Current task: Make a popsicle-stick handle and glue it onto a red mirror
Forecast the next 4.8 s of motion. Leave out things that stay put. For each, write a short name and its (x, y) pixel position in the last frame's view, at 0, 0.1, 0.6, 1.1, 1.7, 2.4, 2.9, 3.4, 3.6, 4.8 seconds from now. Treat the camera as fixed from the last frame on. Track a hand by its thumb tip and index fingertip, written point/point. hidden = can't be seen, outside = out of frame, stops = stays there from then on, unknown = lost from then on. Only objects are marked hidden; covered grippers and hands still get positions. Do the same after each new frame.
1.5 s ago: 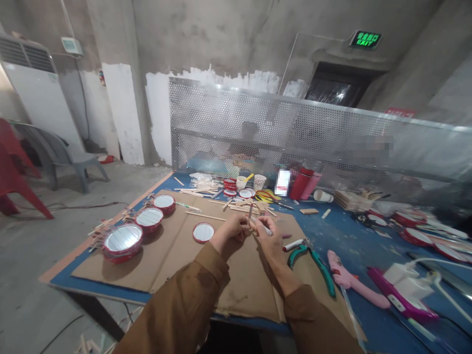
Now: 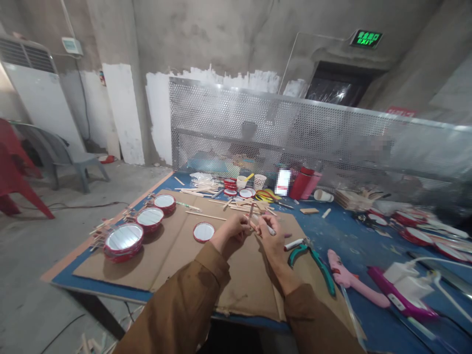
white marker pen: (267, 228) (267, 228) (265, 228) (264, 228) (266, 227) (270, 223) (270, 226) (268, 222) (274, 219) hidden
right hand: (259, 217)/(258, 221) (257, 217)/(258, 222) (256, 218)/(256, 222) (256, 218)/(256, 222) (257, 217)/(257, 222) (268, 212)/(267, 222) (264, 216)/(263, 216) (261, 214)/(261, 213) (269, 209)/(265, 212) unknown

